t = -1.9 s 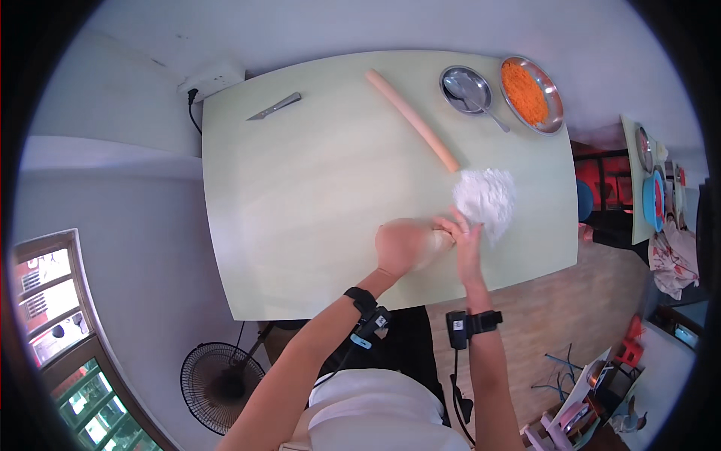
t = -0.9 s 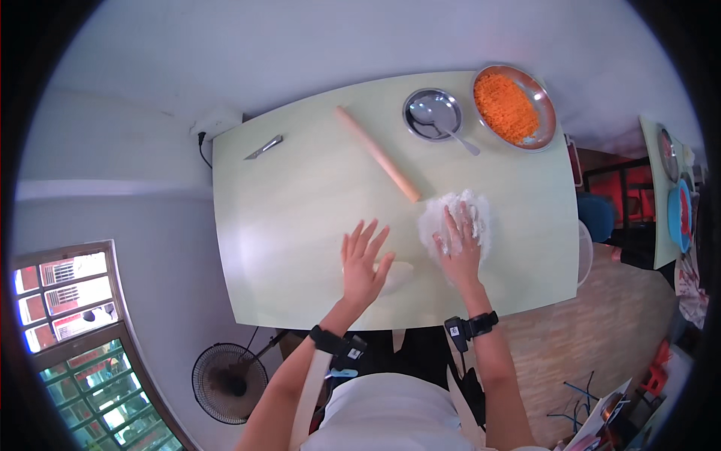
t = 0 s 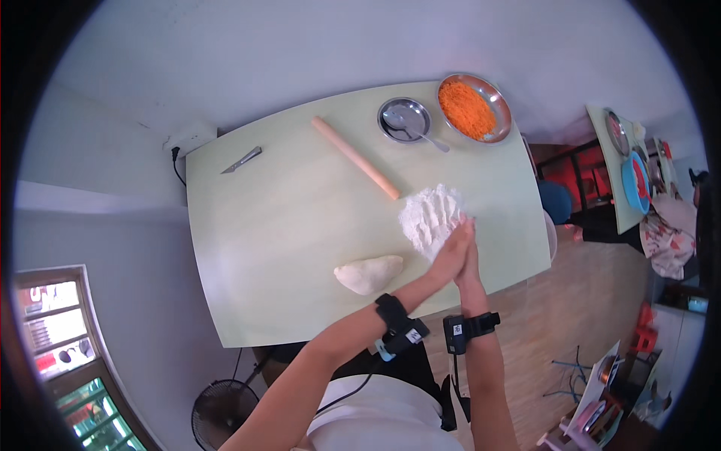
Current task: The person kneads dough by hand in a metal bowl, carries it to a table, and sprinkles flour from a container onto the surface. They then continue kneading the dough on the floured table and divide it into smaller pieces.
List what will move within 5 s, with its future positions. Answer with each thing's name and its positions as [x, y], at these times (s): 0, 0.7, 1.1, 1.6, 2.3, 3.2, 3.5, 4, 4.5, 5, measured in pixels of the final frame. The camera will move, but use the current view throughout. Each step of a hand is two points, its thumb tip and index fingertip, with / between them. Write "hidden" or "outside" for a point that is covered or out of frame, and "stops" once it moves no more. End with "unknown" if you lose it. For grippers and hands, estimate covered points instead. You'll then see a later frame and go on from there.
pale dough lump: [368, 274] [374, 284] [379, 293] [379, 278] [369, 299] [379, 273] [370, 283] [355, 294] [367, 280] [358, 271]
left hand: [463, 230]/[457, 217] [373, 281]/[375, 271] [374, 292]/[376, 286] [376, 256]/[374, 259] [364, 291]/[366, 285] [369, 257]/[367, 264] [377, 303]/[369, 275] [362, 309]/[347, 269] [364, 299]/[361, 248] [365, 293]/[359, 247]
right hand: [468, 226]/[454, 217] [382, 276]/[386, 280] [386, 282]/[391, 291] [389, 245]/[391, 258] [376, 291]/[384, 288] [382, 245]/[389, 258] [351, 264]/[367, 259] [353, 277]/[359, 277] [354, 263]/[357, 262] [361, 265]/[363, 250]

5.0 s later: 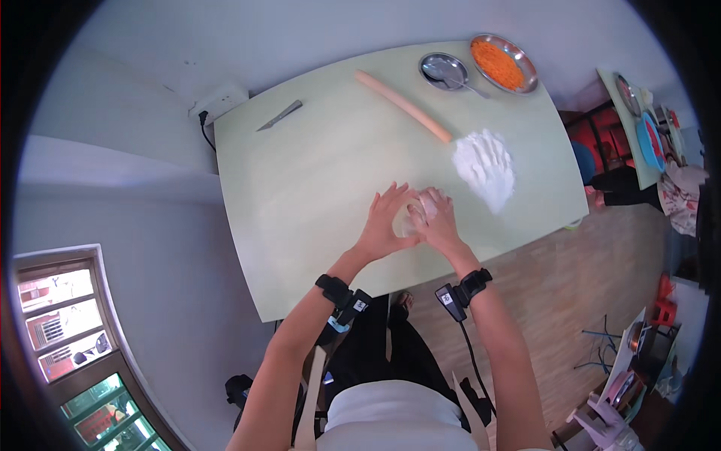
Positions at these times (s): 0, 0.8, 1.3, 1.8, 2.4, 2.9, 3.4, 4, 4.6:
pale dough lump: [410, 220] [421, 231] [423, 220] [420, 247] [424, 228] [417, 234] [418, 247] [422, 231] [425, 241]
left hand: [422, 240]/[413, 192] [426, 228]/[426, 218] [423, 196]/[422, 199] [417, 239]/[420, 233] [420, 208]/[419, 212] [416, 224]/[413, 225] [417, 237]/[418, 230] [423, 206]/[417, 212] [421, 227]/[417, 222]
right hand: [414, 213]/[415, 197] [431, 216]/[422, 212] [432, 195]/[429, 199] [429, 232]/[429, 224] [434, 201]/[431, 208] [427, 228]/[424, 224] [427, 234]/[427, 234] [431, 203]/[434, 213] [440, 228]/[441, 221]

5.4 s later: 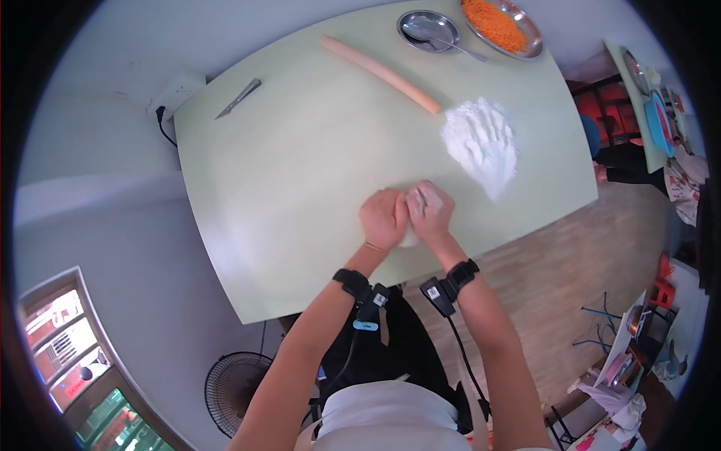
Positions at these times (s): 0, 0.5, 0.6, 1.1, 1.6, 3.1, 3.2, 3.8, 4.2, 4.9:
pale dough lump: [408, 225] [413, 225] [404, 213] [398, 235] [398, 246] [396, 206] [397, 210] [403, 237] [377, 246] [389, 240]
left hand: [402, 201]/[403, 203] [401, 208]/[403, 204] [401, 205]/[404, 200] [390, 223]/[391, 220] [392, 237]/[392, 223] [379, 178]/[368, 154] [385, 184]/[375, 159] [398, 254]/[392, 211] [391, 248]/[376, 226] [353, 233]/[362, 218]
right hand: [411, 193]/[418, 200] [418, 202]/[416, 201] [405, 187]/[406, 191] [399, 218]/[403, 212] [400, 229]/[395, 205] [394, 170]/[393, 142] [396, 174]/[394, 147] [408, 256]/[401, 218] [399, 235]/[372, 202] [382, 254]/[374, 254]

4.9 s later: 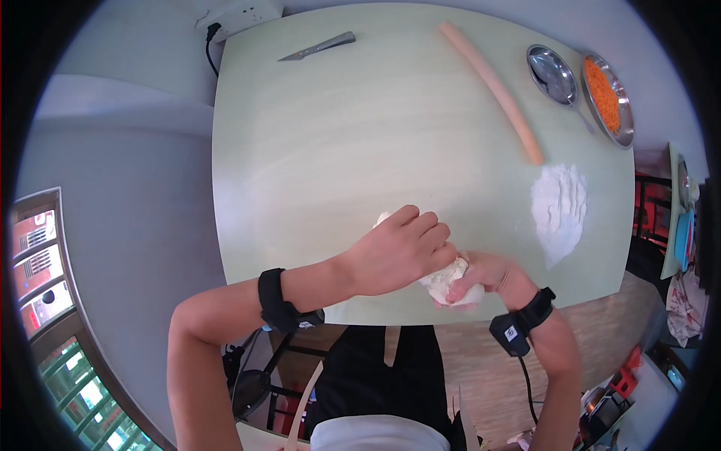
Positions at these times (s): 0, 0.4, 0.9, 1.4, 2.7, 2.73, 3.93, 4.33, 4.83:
pale dough lump: [453, 282] [520, 275] [486, 264] [497, 306] [478, 276] [477, 276] hidden hidden [457, 273]
pale dough lump: [397, 231] [322, 171] [324, 169] [324, 169] [324, 169] [324, 169] [324, 169] [330, 169] [611, 208]
left hand: [417, 261]/[436, 250] [331, 184]/[334, 144] [493, 302]/[473, 213] [497, 339]/[501, 307] [472, 291]/[465, 270] [474, 290]/[466, 269] [471, 274]/[483, 250] [463, 288]/[468, 271] [459, 281]/[473, 256]
right hand: [442, 296]/[429, 289] [519, 283]/[493, 278] [480, 288]/[476, 237] [465, 319]/[479, 302] [476, 247]/[492, 266] [479, 244]/[494, 265] [374, 204]/[374, 165] [353, 196]/[326, 156] [606, 213]/[623, 199]

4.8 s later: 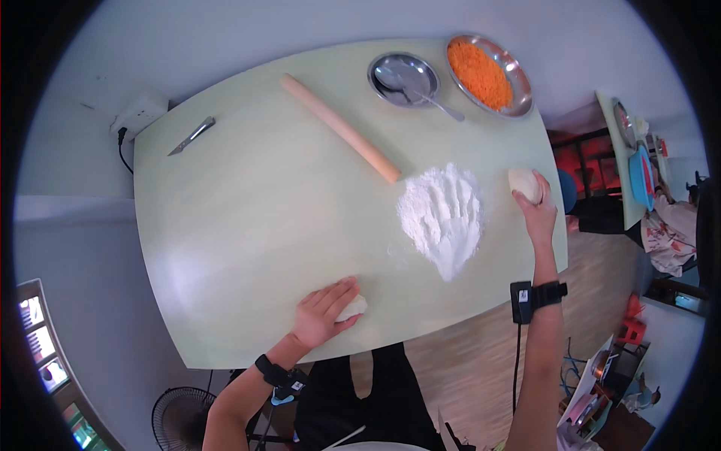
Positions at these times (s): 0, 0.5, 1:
pale dough lump: [347, 306] [327, 301] [317, 320]
left hand: [355, 311]/[356, 286] [329, 312]/[323, 278] [347, 350]/[324, 308]
right hand: [518, 192]/[536, 171] [332, 306]/[330, 277] [328, 313]/[329, 285]

